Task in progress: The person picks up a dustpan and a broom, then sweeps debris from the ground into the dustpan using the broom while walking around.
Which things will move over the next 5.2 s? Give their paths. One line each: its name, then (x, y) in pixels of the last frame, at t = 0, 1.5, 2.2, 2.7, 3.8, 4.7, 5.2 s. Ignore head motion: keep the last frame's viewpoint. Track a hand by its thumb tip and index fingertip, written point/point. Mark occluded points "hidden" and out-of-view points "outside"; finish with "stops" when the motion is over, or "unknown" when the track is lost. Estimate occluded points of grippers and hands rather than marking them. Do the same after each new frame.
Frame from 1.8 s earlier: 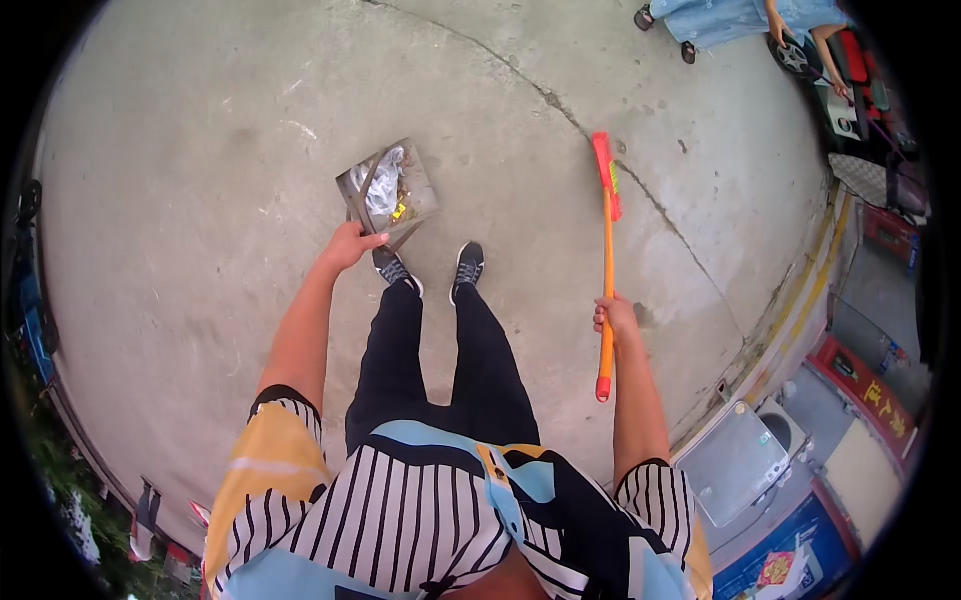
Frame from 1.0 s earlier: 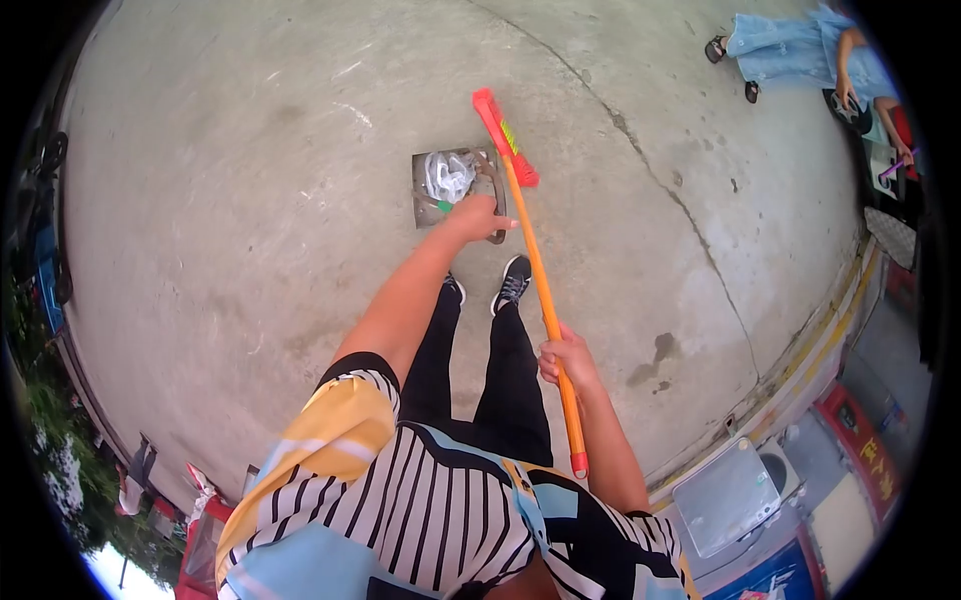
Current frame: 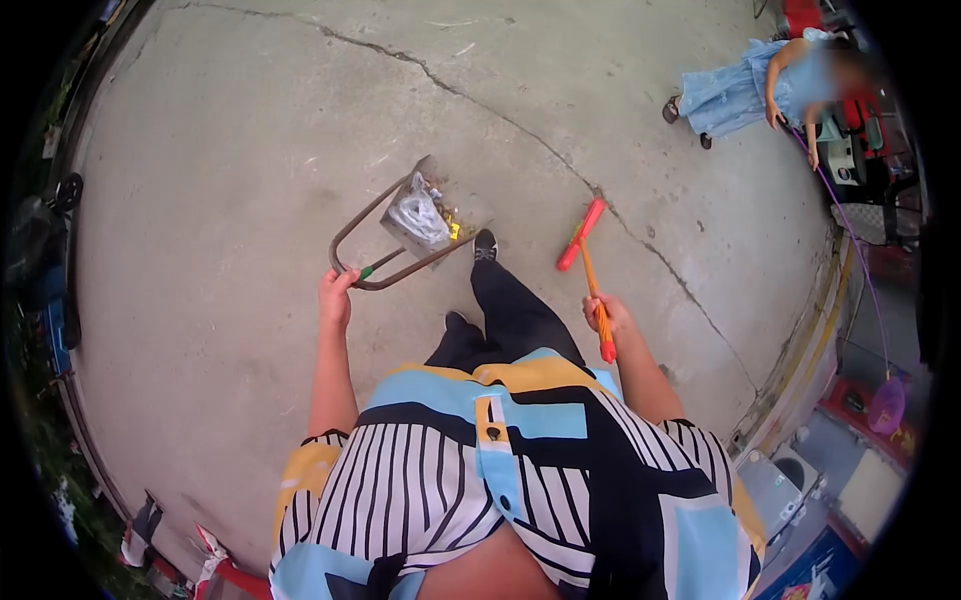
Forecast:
metal dustpan with long handle: (428, 217) (236, 177) (188, 192) (160, 168) (192, 210) (165, 324) (172, 382)
red broom with orange handle: (590, 273) outside hidden hidden (123, 194) (111, 262) (114, 327)
left hand: (358, 279)/(354, 282) (199, 266)/(210, 252) (173, 247)/(180, 236) (167, 189)/(171, 178) (213, 199)/(214, 194) (174, 343)/(173, 338) (171, 378)/(176, 371)
right hand: (594, 292)/(595, 300) (375, 8)/(375, 7) (225, 30)/(226, 29) (120, 133)/(122, 130) (125, 179)/(126, 176) (109, 257)/(110, 254) (109, 314)/(108, 311)

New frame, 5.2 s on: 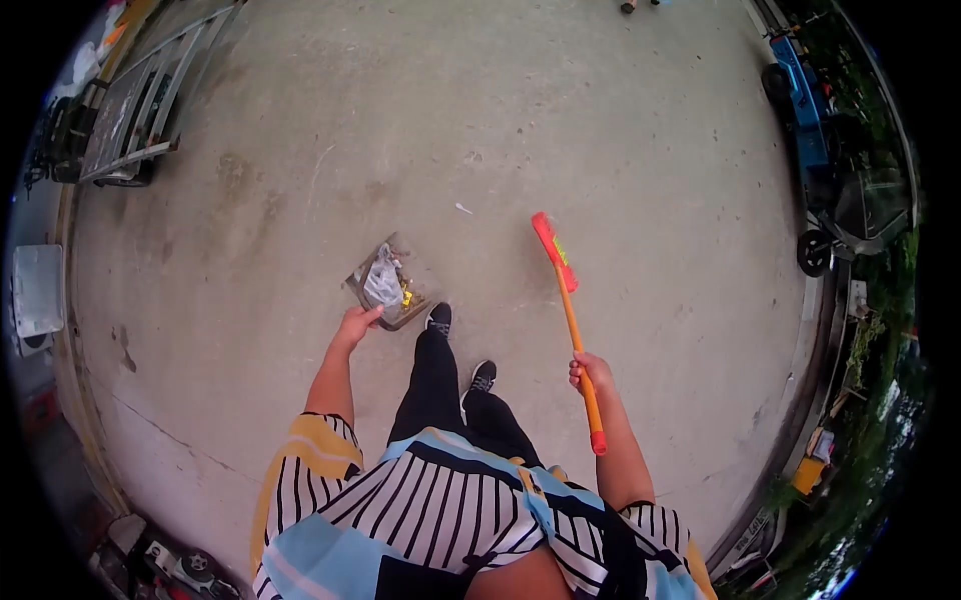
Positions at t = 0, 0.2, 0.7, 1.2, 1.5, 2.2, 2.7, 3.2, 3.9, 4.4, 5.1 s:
metal dustpan with long handle: (390, 283) (394, 253) (388, 240) (390, 237) (396, 243) (396, 285) (367, 378) (479, 366) (719, 341) (744, 382) (792, 393)
red broom with orange handle: (572, 318) (549, 277) (467, 262) (456, 254) (469, 257) (608, 355) (617, 454) (609, 519) (653, 506) (673, 498) (728, 490)
left hand: (381, 306)/(380, 315) (405, 271)/(401, 279) (428, 246)/(414, 261) (433, 240)/(418, 258) (392, 261)/(389, 269) (329, 308)/(328, 316) (320, 326)/(323, 339) (453, 297)/(452, 314) (729, 309)/(722, 315) (778, 335)/(775, 338) (808, 371)/(805, 372)
right hand: (575, 351)/(578, 356) (552, 309)/(554, 312) (492, 307)/(491, 303) (471, 301)/(469, 297) (503, 335)/(496, 327) (622, 383)/(605, 378) (627, 465)/(625, 467) (626, 497)/(623, 500) (666, 486)/(664, 489) (673, 508)/(674, 509) (727, 492)/(729, 493)

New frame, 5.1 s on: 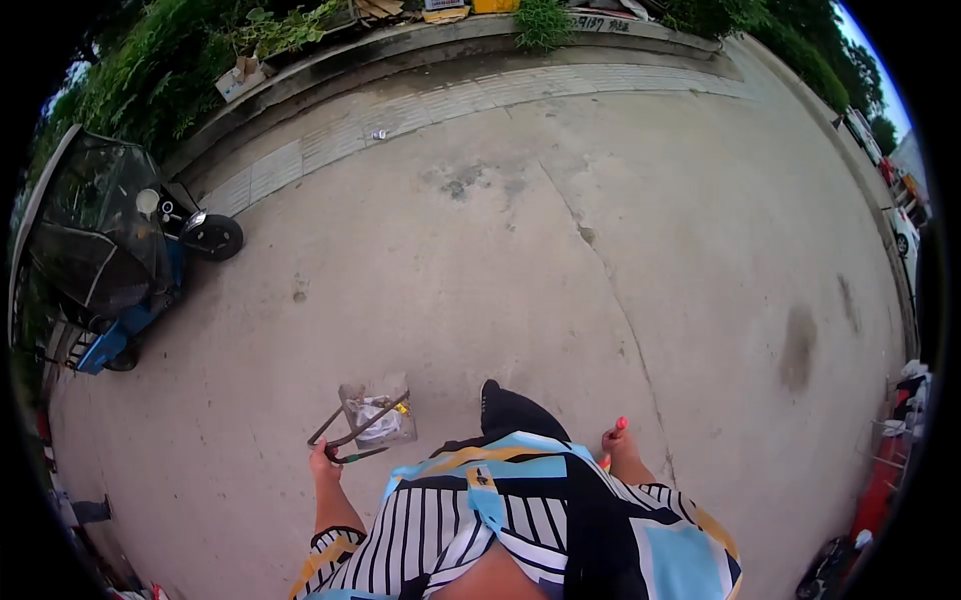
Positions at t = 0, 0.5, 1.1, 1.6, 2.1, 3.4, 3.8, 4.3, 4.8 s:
metal dustpan with long handle: (378, 412) (355, 236) (359, 123) (348, 109) (349, 108) (303, 134) (302, 250) (306, 368) (206, 462)
red broom with orange handle: (616, 438) (539, 198) (439, 80) (379, 72) (372, 67) (334, 109) (281, 179) (213, 269) (163, 318)
small white and purple cup: (380, 135) (380, 135) (380, 135) (380, 135) (370, 165) (322, 191) (347, 318) (378, 404) (264, 481)
left hand: (320, 434)/(325, 440) (310, 237)/(312, 244) (342, 124)/(342, 130) (354, 104)/(352, 114) (354, 106)/(353, 113) (316, 145)/(315, 146) (330, 237)/(331, 238) (318, 393)/(320, 390) (218, 490)/(220, 489)
right hand: (622, 428)/(622, 429) (541, 208)/(544, 211) (451, 85)/(452, 85) (388, 74)/(389, 73) (391, 57)/(392, 58) (338, 104)/(342, 102) (287, 178)/(289, 176) (207, 273)/(207, 274) (167, 322)/(166, 321)

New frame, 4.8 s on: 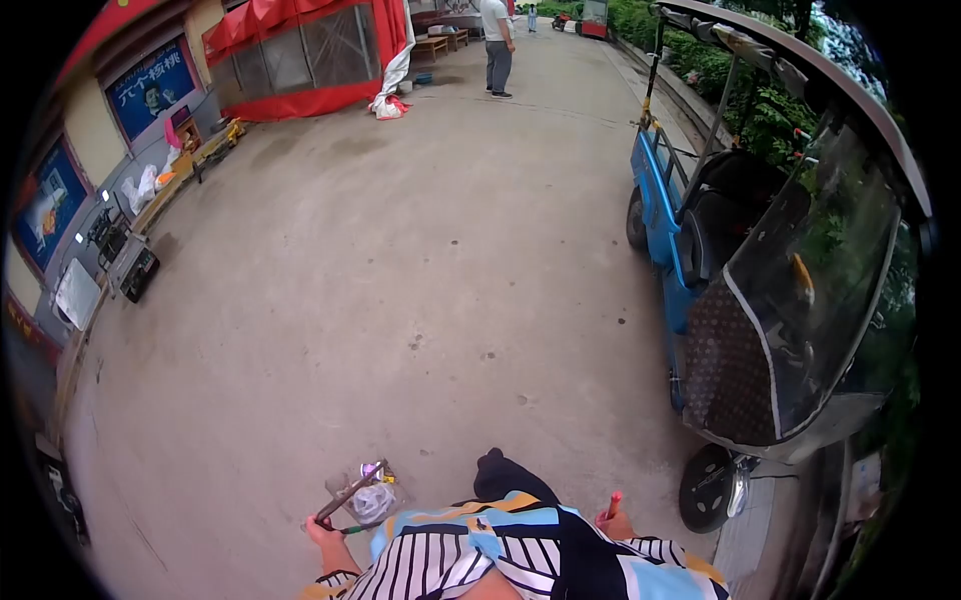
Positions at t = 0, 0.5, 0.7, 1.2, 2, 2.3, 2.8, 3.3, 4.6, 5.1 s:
metal dustpan with long handle: (366, 495) (411, 274) (427, 226) (475, 158) (522, 98) (546, 88) (579, 81) (606, 73) (617, 63) (612, 58)
red broom with orange handle: (613, 508) (598, 331) (597, 301) (593, 201) (591, 118) (606, 123) (622, 89) (649, 94) (655, 81) (641, 62)
small white and purple cup: (371, 471) (414, 302) (432, 266) (463, 198) (509, 127) (534, 110) (568, 104) (595, 91) (608, 78) (604, 66)
left hand: (310, 512)/(312, 515) (366, 275)/(364, 278) (394, 214)/(393, 215) (439, 144)/(438, 145) (505, 86)/(506, 87) (524, 75)/(526, 75) (564, 68)/(565, 69) (589, 61)/(590, 62) (604, 53)/(605, 53) (600, 45)/(601, 46)
right hand: (600, 517)/(602, 518) (597, 331)/(592, 333) (589, 300)/(589, 302) (590, 201)/(589, 202) (586, 118)/(587, 118) (609, 122)/(608, 122) (618, 89)/(618, 89) (651, 94)/(651, 93) (650, 81)/(650, 81) (639, 61)/(639, 61)

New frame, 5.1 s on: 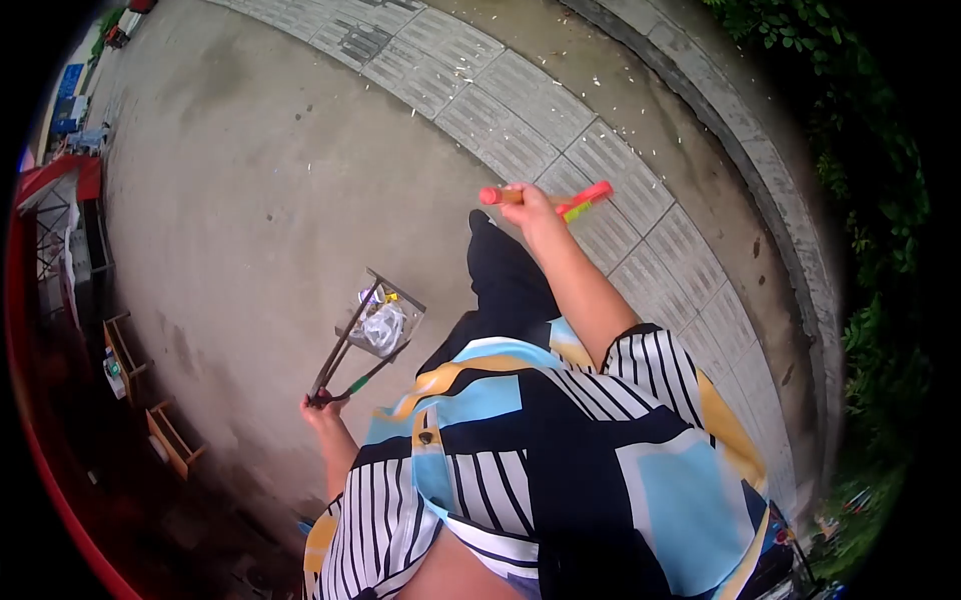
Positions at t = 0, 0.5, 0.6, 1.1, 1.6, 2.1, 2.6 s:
metal dustpan with long handle: (381, 318) (273, 195) (268, 178) (270, 97) (276, 69) (268, 62) (250, 83)
red broom with orange handle: (553, 201) (451, 115) (444, 152) (396, 11) (353, 23) (324, 39) (307, 12)
small white and purple cup: (371, 297) (272, 171) (271, 154) (282, 81) (290, 56) (283, 52) (261, 70)
left hand: (303, 397)/(312, 392) (206, 242)/(211, 240) (201, 216)/(205, 216) (194, 132)/(196, 133) (215, 90)/(217, 92) (217, 88)/(218, 90) (194, 132)/(197, 132)
right hand: (518, 186)/(524, 188) (444, 169)/(451, 169) (432, 187)/(437, 189) (395, 21)/(394, 22) (353, 26)/(354, 27) (308, 58)/(309, 57) (282, 48)/(293, 47)

